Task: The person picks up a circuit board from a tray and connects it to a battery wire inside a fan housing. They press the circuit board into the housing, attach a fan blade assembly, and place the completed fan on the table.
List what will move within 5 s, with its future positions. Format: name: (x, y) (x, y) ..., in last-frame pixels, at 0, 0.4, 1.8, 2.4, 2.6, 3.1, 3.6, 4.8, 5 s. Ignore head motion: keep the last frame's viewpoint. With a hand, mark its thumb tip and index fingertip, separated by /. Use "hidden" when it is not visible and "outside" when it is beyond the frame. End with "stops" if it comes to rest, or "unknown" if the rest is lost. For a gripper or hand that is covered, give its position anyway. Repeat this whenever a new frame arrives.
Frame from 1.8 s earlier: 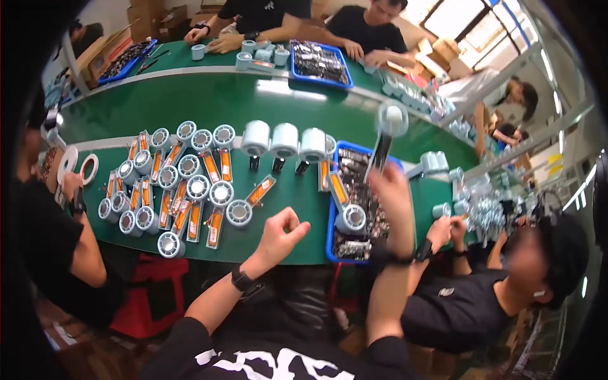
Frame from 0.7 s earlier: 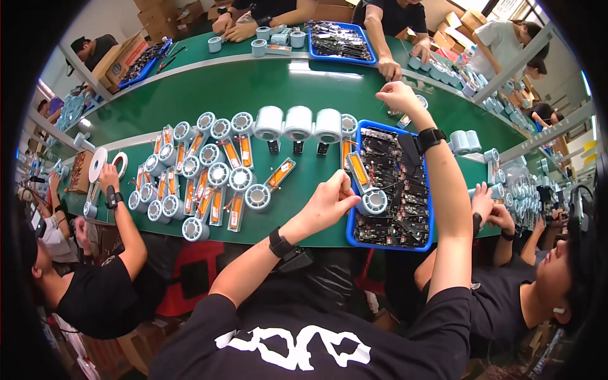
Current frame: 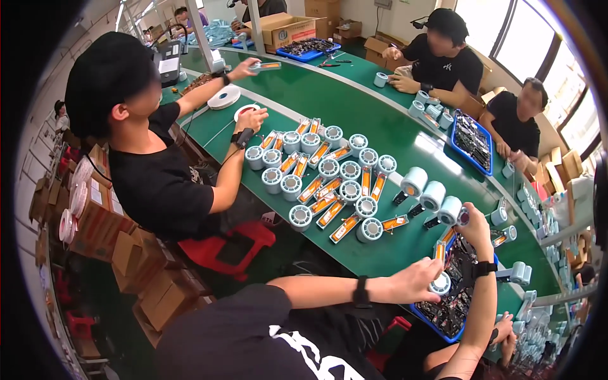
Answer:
light blue fan housing with orange battery: (440, 273) (323, 120) (305, 87) (305, 87) (305, 87) (305, 87) hidden hidden hidden
light blue fan housing with orange battery: (455, 225) (464, 233) (406, 262) stops
narrow black circuit board: hidden hidden hidden hidden (451, 277) (468, 288) (383, 294) (380, 261) (379, 262)
left hand: (433, 301)/(439, 273) (323, 152)/(319, 126) (385, 273)/(366, 270) (384, 272)/(366, 270) (382, 272)/(363, 267) (385, 272)/(366, 269) (380, 290)/(374, 286) (383, 258)/(393, 252) (383, 259)/(394, 249)
right hand: (457, 228)/(464, 209) (467, 237)/(479, 221) (421, 266)/(431, 251) (446, 281)/(453, 271) (447, 277)/(453, 270) (463, 286)/(468, 284) (394, 300)/(402, 295) (396, 269)/(401, 265) (394, 266)/(399, 262)

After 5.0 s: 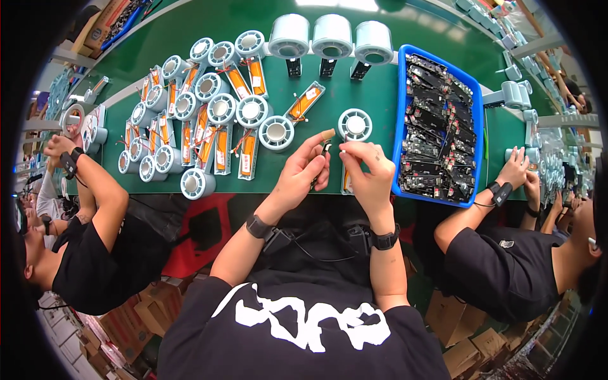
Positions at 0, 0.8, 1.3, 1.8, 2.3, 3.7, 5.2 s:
narrow black circuit board: (320, 161) (326, 156) (326, 155) (329, 156) (333, 158) (350, 194) (366, 169)
left hand: (322, 155)/(331, 133) (323, 158)/(328, 137) (326, 162)/(335, 140) (328, 163)/(338, 142) (329, 166)/(343, 146) (329, 179)/(336, 163) (350, 165)/(352, 158)
right hand: (343, 154)/(344, 148) (342, 150)/(345, 148) (341, 151)/(345, 149) (344, 152)/(347, 152) (347, 156)/(349, 152) (353, 196)/(361, 172) (361, 175)/(367, 157)

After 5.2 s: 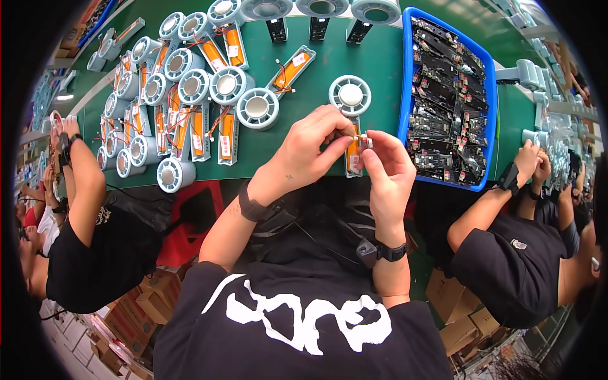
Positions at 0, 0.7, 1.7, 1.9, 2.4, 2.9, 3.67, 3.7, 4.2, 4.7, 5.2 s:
narrow black circuit board: (366, 145) (368, 144) (374, 147) (375, 152) (388, 132) (394, 136) (365, 133) (363, 133) (364, 138) (362, 140) (359, 143)
left hand: (347, 141)/(350, 133) (350, 138)/(353, 133) (362, 145)/(364, 135) (363, 154)/(367, 141) (344, 144)/(335, 125) (354, 129)/(349, 120) (345, 132)/(344, 124) (346, 132)/(345, 124) (349, 138)/(348, 129) (354, 140)/(354, 128) (353, 143)/(355, 130)
right hand: (361, 153)/(367, 132) (358, 153)/(369, 135) (370, 155)/(373, 141) (371, 159)/(374, 147) (385, 137)/(389, 121) (389, 143)/(395, 128) (359, 139)/(367, 126) (358, 140)/(366, 126) (360, 144)/(362, 130) (361, 147)/(362, 133) (362, 148)/(361, 135)

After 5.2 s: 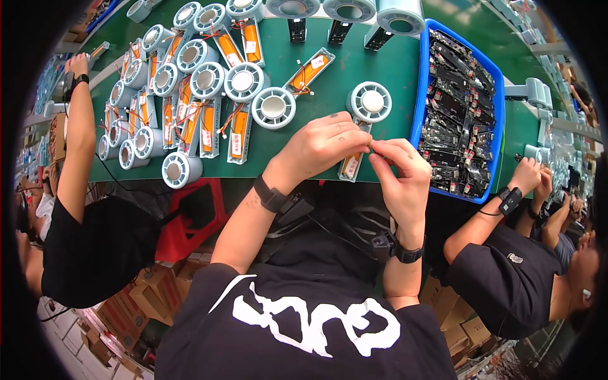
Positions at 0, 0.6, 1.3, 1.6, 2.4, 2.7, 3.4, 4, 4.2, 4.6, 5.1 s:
light blue fan housing with orange battery: (364, 121) (364, 121) (367, 121) (367, 122) (371, 124) (371, 126) (369, 127) (354, 120) (334, 155) (277, 228) (413, 178)
narrow black circuit board: (371, 150) (389, 142) (391, 150) (390, 165) (395, 161) (383, 162) (367, 148) (352, 152) (332, 197) (302, 267) (397, 220)
left hand: (364, 150)/(368, 137) (352, 136)/(358, 124) (348, 130)/(356, 120) (342, 137)/(354, 128) (337, 147)/(356, 122) (336, 148)/(357, 120) (344, 152)/(355, 124) (352, 141)/(358, 126) (362, 133)/(363, 126) (379, 147)/(381, 141) (406, 163)/(406, 154)
right hand: (373, 156)/(373, 142) (373, 138)/(374, 125) (370, 143)/(374, 132) (368, 148)/(375, 134) (371, 145)/(378, 130) (365, 148)/(373, 131) (363, 142)/(371, 123) (358, 140)/(369, 119) (365, 140)/(377, 120) (364, 164)/(383, 138) (380, 191)/(383, 184)

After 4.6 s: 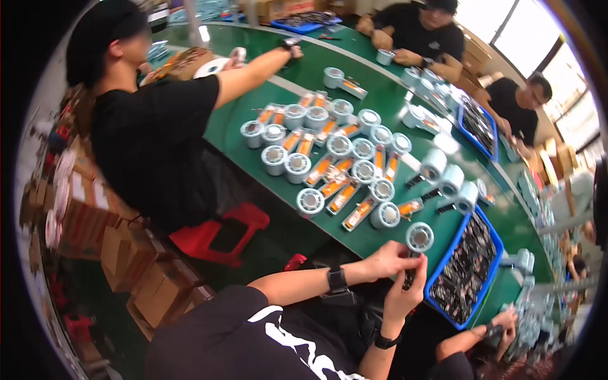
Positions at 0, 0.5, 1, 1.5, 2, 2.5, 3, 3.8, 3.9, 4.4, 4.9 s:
light blue fan housing with orange battery: (415, 250) (445, 260) (492, 170) (498, 190) (502, 213) stops
narrow black circuit board: (409, 274) (433, 280) (494, 178) (498, 198) (501, 218) stops
light blue fan housing with orange battery: (419, 119) (419, 119) (419, 119) (419, 119) (486, 166) (445, 252) (423, 246) (414, 242) stops
narrow black circuit board: hidden hidden hidden hidden hidden hidden hidden (400, 264) (390, 262) (375, 241) (390, 236)
left hand: (420, 261)/(420, 260) (430, 274)/(430, 271) (410, 258)/(397, 256) (406, 259)/(393, 257) (407, 254)/(392, 252) (406, 237)/(406, 232) (401, 237)/(411, 225) (393, 272)/(414, 252) (385, 268)/(405, 247) (377, 246)/(387, 235) (391, 241)/(400, 230)
right hand: (407, 268)/(424, 257) (409, 286)/(410, 284) (469, 179)/(473, 187) (452, 157)/(458, 152) (463, 168)/(466, 170) (409, 261)/(417, 261) (449, 248)/(452, 250) (408, 267)/(408, 265) (409, 265)/(409, 263) (403, 259)/(407, 252) (406, 244)/(410, 239)

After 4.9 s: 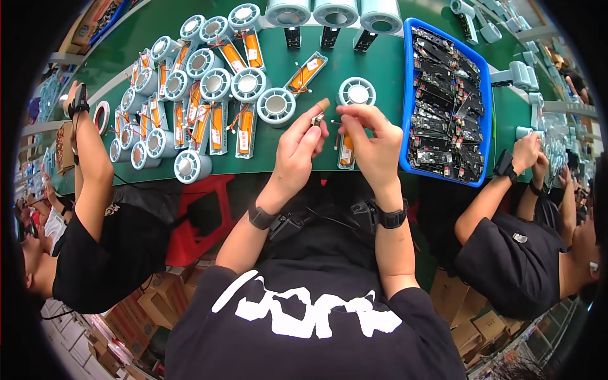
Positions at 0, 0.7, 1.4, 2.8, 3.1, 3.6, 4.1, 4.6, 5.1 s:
narrow black circuit board: (315, 123) (323, 130) (326, 128) (332, 133) (321, 117) (382, 135) (379, 125) (368, 133) (369, 136)
left hand: (320, 129)/(327, 105) (326, 139)/(329, 114) (329, 136)/(333, 117) (332, 140)/(340, 119) (327, 129)/(329, 104) (340, 142)/(355, 125) (347, 125)/(350, 111) (355, 127)/(357, 118) (358, 134)/(356, 126)
right hand: (344, 119)/(344, 111) (334, 125)/(338, 123) (341, 128)/(343, 125) (345, 131)/(348, 125) (357, 126)/(360, 117) (379, 147)/(382, 123) (376, 134)/(376, 115) (363, 144)/(369, 121) (363, 142)/(369, 125)

